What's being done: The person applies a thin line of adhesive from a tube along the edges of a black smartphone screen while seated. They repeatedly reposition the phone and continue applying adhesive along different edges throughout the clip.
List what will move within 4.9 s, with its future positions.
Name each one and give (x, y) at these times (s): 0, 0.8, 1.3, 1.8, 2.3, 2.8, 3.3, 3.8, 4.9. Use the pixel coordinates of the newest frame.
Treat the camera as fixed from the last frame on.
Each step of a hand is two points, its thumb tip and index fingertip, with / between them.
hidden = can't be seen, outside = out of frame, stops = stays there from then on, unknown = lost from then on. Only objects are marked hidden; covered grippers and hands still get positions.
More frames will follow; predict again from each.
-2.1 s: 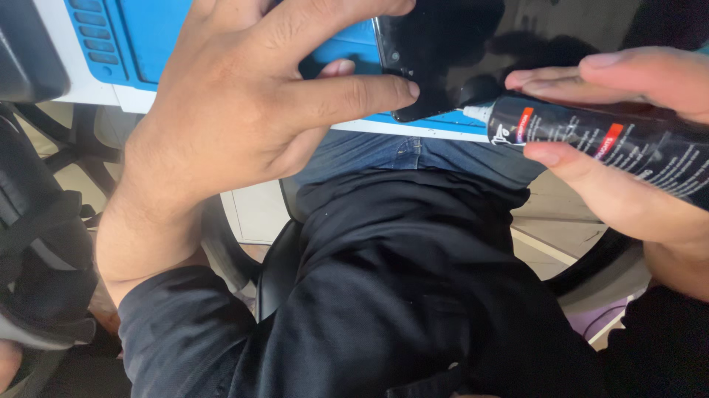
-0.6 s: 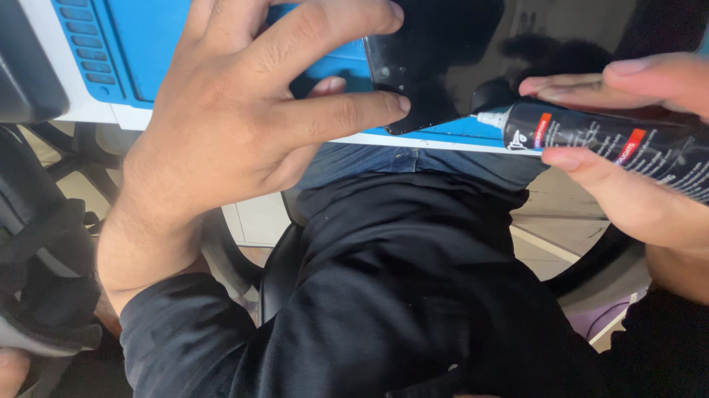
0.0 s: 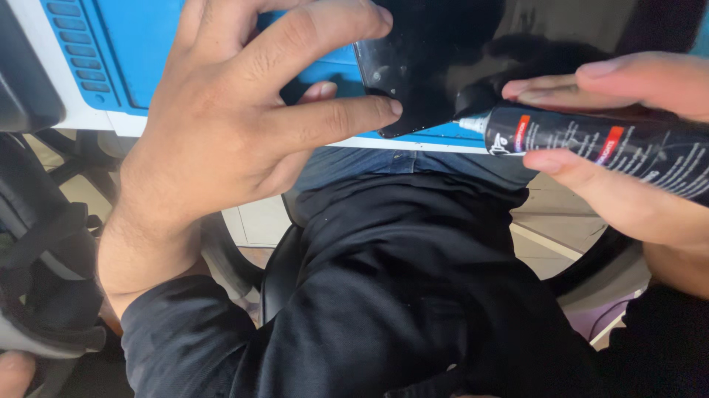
black smartphone: (516, 39) (519, 36) (521, 37) (522, 40) (518, 44) (511, 45) (503, 45) (521, 39) (514, 47)
black adhesive tube with white nozzle: (607, 147) (617, 156) (638, 155) (627, 162) (639, 160) (662, 144) hidden hidden hidden
left hand: (315, 106)/(370, 112) (332, 113)/(374, 120) (327, 112)/(379, 118) (328, 116)/(380, 122) (334, 118)/(380, 123) (324, 112)/(373, 122) (293, 102)/(361, 98) (320, 106)/(368, 97) (306, 107)/(365, 102)
right hand: (527, 145)/(583, 68) (533, 146)/(584, 81) (553, 157)/(554, 107) (545, 160)/(597, 92) (552, 160)/(553, 109) (591, 147)/(593, 98) (519, 207)/(523, 140) (461, 222)/(450, 158) (481, 228)/(484, 148)

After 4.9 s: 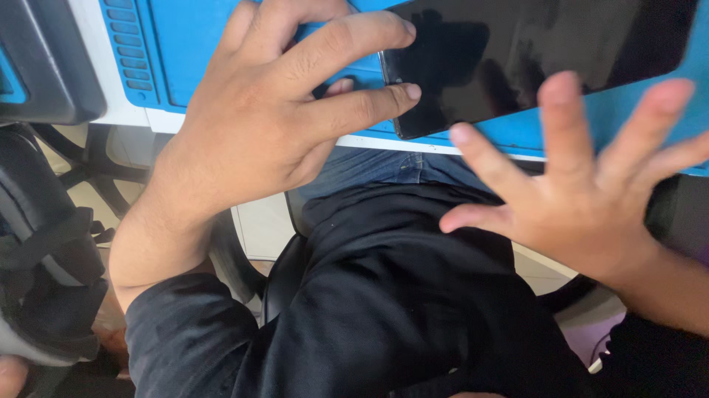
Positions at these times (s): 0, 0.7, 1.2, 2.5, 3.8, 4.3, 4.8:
black smartphone: (534, 49) (531, 53) (523, 54) (535, 57) (493, 74) (487, 76) (477, 78)
black adhesive tube with white nozzle: hidden hidden hidden hidden hidden (625, 188) (584, 207)
left hand: (341, 99)/(396, 95) (349, 91)/(397, 99) (351, 85)/(395, 97) (338, 101)/(387, 85) (380, 140)/(429, 99) (372, 138)/(418, 109) (369, 148)/(409, 112)
right hand: (488, 229)/(493, 152) (494, 230)/(498, 152) (515, 224)/(540, 133) (441, 236)/(437, 154) (580, 189)/(659, 107) (574, 196)/(597, 143) (521, 209)/(532, 151)

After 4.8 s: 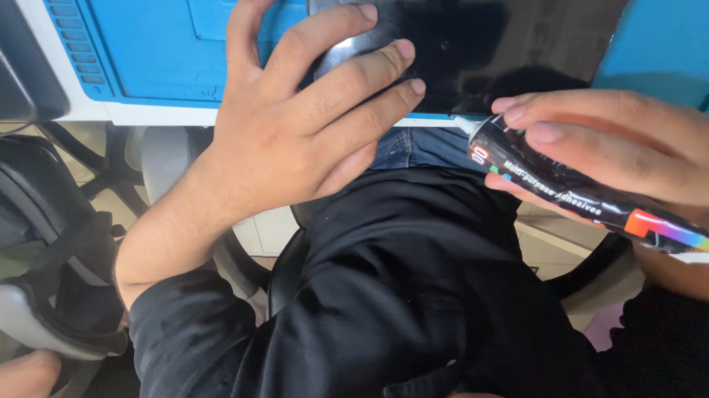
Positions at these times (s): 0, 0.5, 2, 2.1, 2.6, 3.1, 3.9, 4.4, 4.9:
black adhesive tube with white nozzle: (582, 191) (574, 194) (596, 190) (599, 191) (591, 187) (600, 191) (605, 193) (608, 193) (625, 194)
left hand: (345, 137)/(383, 96) (346, 134)/(384, 96) (347, 138)/(395, 97) (347, 138)/(395, 97) (346, 136)/(395, 99) (348, 136)/(398, 97) (360, 135)/(402, 94) (363, 137)/(403, 95) (366, 140)/(402, 98)
right hand: (516, 194)/(518, 132) (517, 182)/(515, 139) (545, 192)/(536, 134) (553, 194)/(539, 136) (514, 187)/(526, 127) (558, 198)/(531, 140) (570, 183)/(538, 143) (576, 195)/(539, 148) (566, 191)/(550, 148)

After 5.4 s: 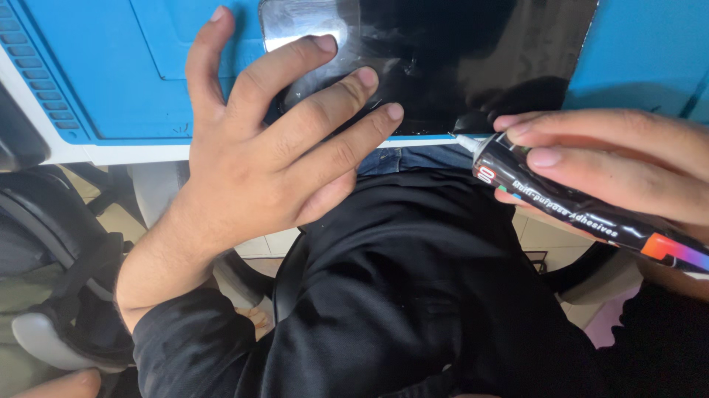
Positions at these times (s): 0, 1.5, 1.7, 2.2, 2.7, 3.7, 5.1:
black adhesive tube with white nozzle: (588, 202) (601, 204) (605, 206) (620, 203) (632, 201) (635, 196) (627, 201)
left hand: (341, 164)/(370, 120) (342, 158)/(380, 114) (342, 157)/(380, 113) (340, 156)/(381, 113) (346, 151)/(383, 112) (342, 149)/(377, 115) (339, 150)/(376, 115)
right hand: (553, 216)/(518, 161) (562, 203)/(528, 154) (565, 211)/(531, 165) (564, 202)/(560, 161) (583, 203)/(574, 163) (594, 213)/(560, 157) (588, 200)/(575, 167)

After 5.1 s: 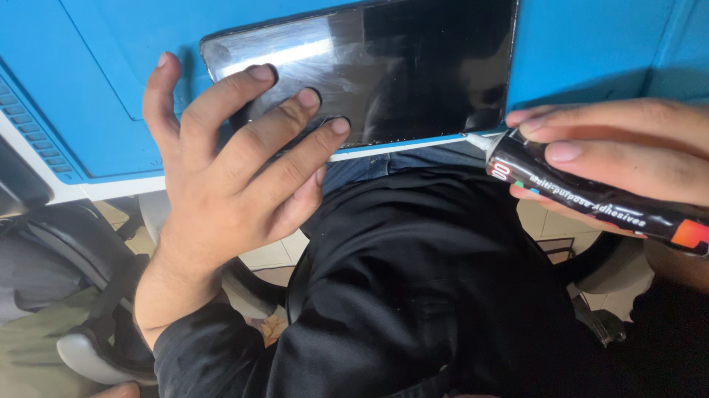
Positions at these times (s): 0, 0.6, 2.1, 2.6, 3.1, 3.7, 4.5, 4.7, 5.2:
black smartphone: (363, 76) (366, 76) (363, 78) (360, 78) (357, 77) (372, 91) stops
black adhesive tube with white nozzle: (612, 195) (631, 191) (640, 192) (650, 193) (635, 193) (615, 240) (150, 240) (140, 229) (152, 220)
left hand: (306, 168)/(334, 133) (309, 167)/(336, 133) (307, 169)/(334, 133) (306, 170)/(332, 133) (312, 168)/(332, 132) (349, 217)/(347, 212) (186, 256)/(203, 216) (166, 247)/(191, 210) (179, 238)/(203, 202)
right hand: (574, 194)/(552, 163) (554, 192)/(586, 155) (537, 185)/(580, 145) (540, 182)/(583, 139) (537, 184)/(577, 144) (527, 211)/(552, 199) (394, 200)/(386, 152) (407, 193)/(405, 139) (412, 197)/(406, 142)

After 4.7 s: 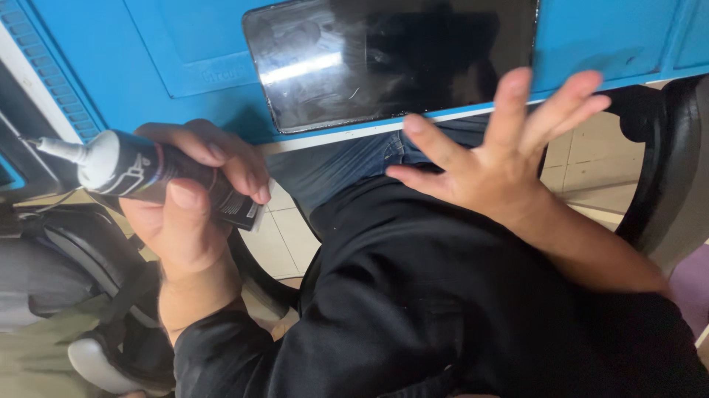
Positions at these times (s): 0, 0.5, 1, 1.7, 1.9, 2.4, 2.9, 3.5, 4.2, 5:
black adhesive tube with white nozzle: (164, 175) (176, 166) (180, 167) (169, 165) (172, 162) (177, 167) (179, 162) (186, 156) (173, 169) (189, 173)
left hand: (189, 190)/(212, 167) (202, 181)/(223, 159) (205, 178)/(222, 155) (195, 176)/(213, 154) (197, 177)/(216, 154) (207, 179)/(223, 157) (190, 171)/(209, 154) (203, 162)/(219, 151) (194, 165)/(216, 156) (208, 165)/(228, 157)
right hand: (419, 179)/(419, 118) (423, 183)/(419, 123) (427, 181)/(423, 126) (469, 164)/(481, 104) (477, 153)/(509, 84) (426, 181)/(420, 122) (434, 176)/(441, 112) (434, 174)/(444, 108) (463, 162)/(500, 96) (450, 167)/(463, 110)

